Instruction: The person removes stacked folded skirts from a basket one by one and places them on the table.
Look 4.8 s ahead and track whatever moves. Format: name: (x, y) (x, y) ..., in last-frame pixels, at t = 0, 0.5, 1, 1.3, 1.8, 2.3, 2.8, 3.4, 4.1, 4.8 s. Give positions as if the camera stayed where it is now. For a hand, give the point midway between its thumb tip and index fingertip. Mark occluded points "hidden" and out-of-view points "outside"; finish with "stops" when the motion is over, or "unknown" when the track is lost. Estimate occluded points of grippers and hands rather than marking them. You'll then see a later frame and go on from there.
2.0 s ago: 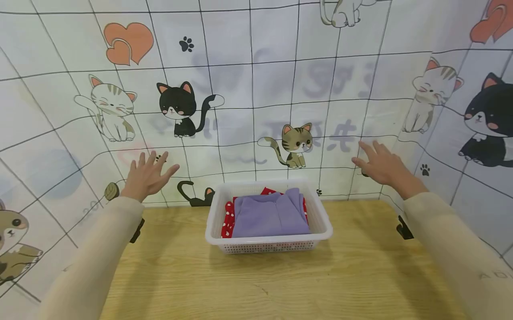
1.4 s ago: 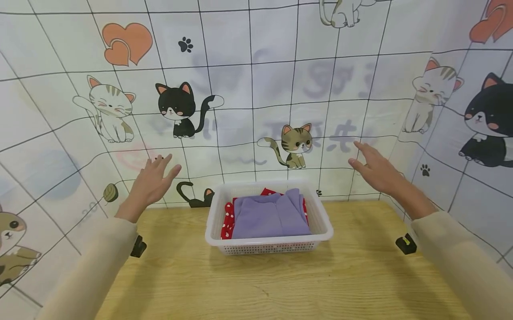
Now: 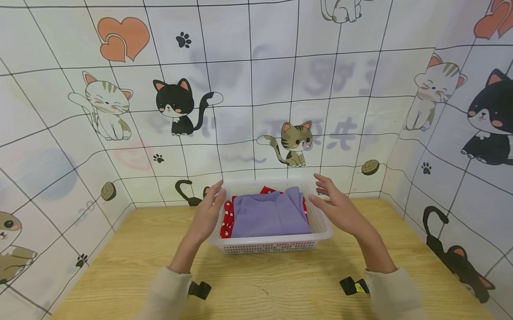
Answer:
folded purple skirt: (271, 215) (271, 215) (270, 215) (269, 215) (268, 216) (267, 215) (267, 215) (268, 211) (270, 206) (272, 203)
left hand: (227, 186) (240, 191) (246, 204) (247, 206) (252, 208) (252, 210) (250, 206) (250, 203) (251, 195) (253, 190)
right hand: (315, 186) (301, 194) (297, 202) (296, 201) (291, 207) (291, 205) (290, 204) (290, 193) (294, 187) (298, 181)

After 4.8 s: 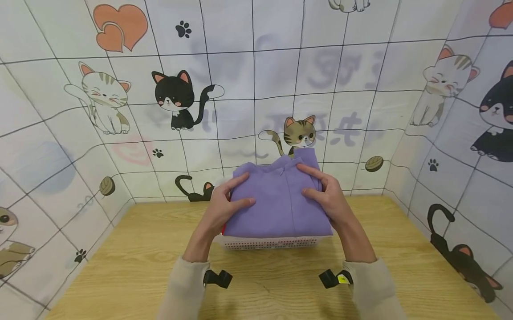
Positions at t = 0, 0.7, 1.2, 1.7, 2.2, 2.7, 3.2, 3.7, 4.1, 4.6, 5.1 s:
folded purple skirt: (275, 200) (259, 204) (229, 216) (189, 216) (161, 219) (153, 232) (153, 250) (154, 251) (159, 244) (164, 235) (167, 229)
left hand: (255, 187) (235, 193) (207, 206) (167, 204) (141, 207) (136, 217) (143, 232) (138, 244) (135, 243) unknown
right hand: (302, 178) (285, 188) (257, 198) (223, 198) (194, 211) (186, 227) (184, 247) (186, 265) (186, 263) (185, 253) (187, 248)

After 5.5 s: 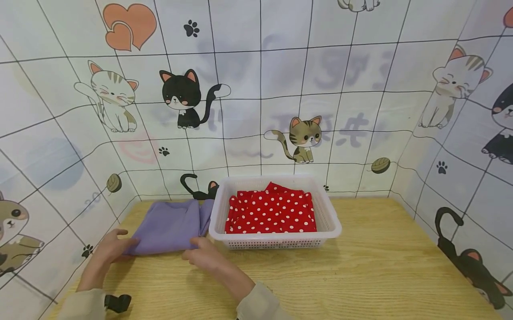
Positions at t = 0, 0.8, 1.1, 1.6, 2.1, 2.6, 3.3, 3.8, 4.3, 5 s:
left hand: (134, 236) (172, 202) (204, 194) (242, 189) (248, 197) (249, 203) (252, 207) (254, 212) (254, 209) (252, 198)
right hand: (187, 248) (221, 210) (262, 196) (309, 186) (310, 192) (302, 205) (300, 204) (305, 194) (306, 192) (309, 188)

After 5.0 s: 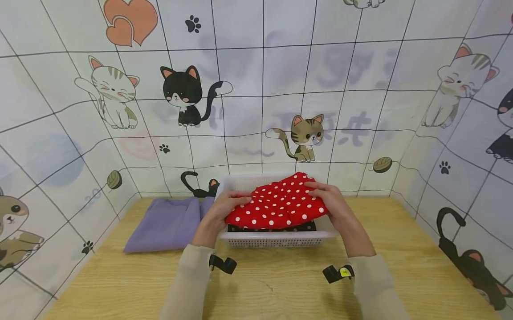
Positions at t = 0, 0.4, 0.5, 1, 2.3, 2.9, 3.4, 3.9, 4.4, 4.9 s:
red polka-dot skirt: (279, 204) (279, 201) (279, 200) (278, 195) (280, 187) (292, 189) (322, 193) (358, 207) (380, 203) (390, 204)
left hand: (253, 196) (253, 192) (255, 192) (252, 185) (250, 176) (259, 178) (288, 183) (324, 200) (350, 205) (357, 207)
right hand: (310, 187) (313, 182) (314, 182) (313, 184) (320, 176) (331, 175) (365, 182) (394, 194) (416, 196) (427, 194)

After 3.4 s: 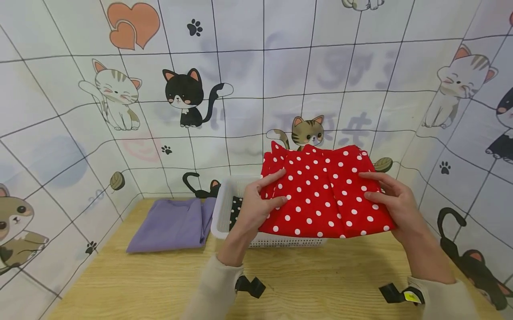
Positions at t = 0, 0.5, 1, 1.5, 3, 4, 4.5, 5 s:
red polka-dot skirt: (322, 193) (357, 206) (380, 203) (390, 204) (388, 234) (383, 228) stops
left hand: (289, 183) (325, 200) (350, 205) (358, 207) (363, 252) (373, 267) (373, 263) (387, 246)
right hand: (365, 182) (394, 194) (417, 196) (427, 195) (423, 226) unknown

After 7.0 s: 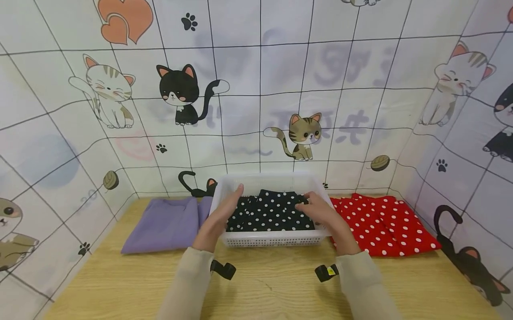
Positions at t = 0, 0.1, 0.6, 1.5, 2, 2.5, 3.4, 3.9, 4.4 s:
black polka-dot skirt: (269, 212) (269, 212) (271, 212) (273, 212) (274, 211) (274, 211) (275, 204) stops
left hand: (243, 190) (243, 190) (246, 195) (255, 205) (261, 210) (256, 212) (255, 199) (252, 192) (247, 194)
right hand: (304, 202) (304, 203) (299, 209) (298, 212) (300, 209) (301, 206) (303, 192) (305, 190) (308, 188)

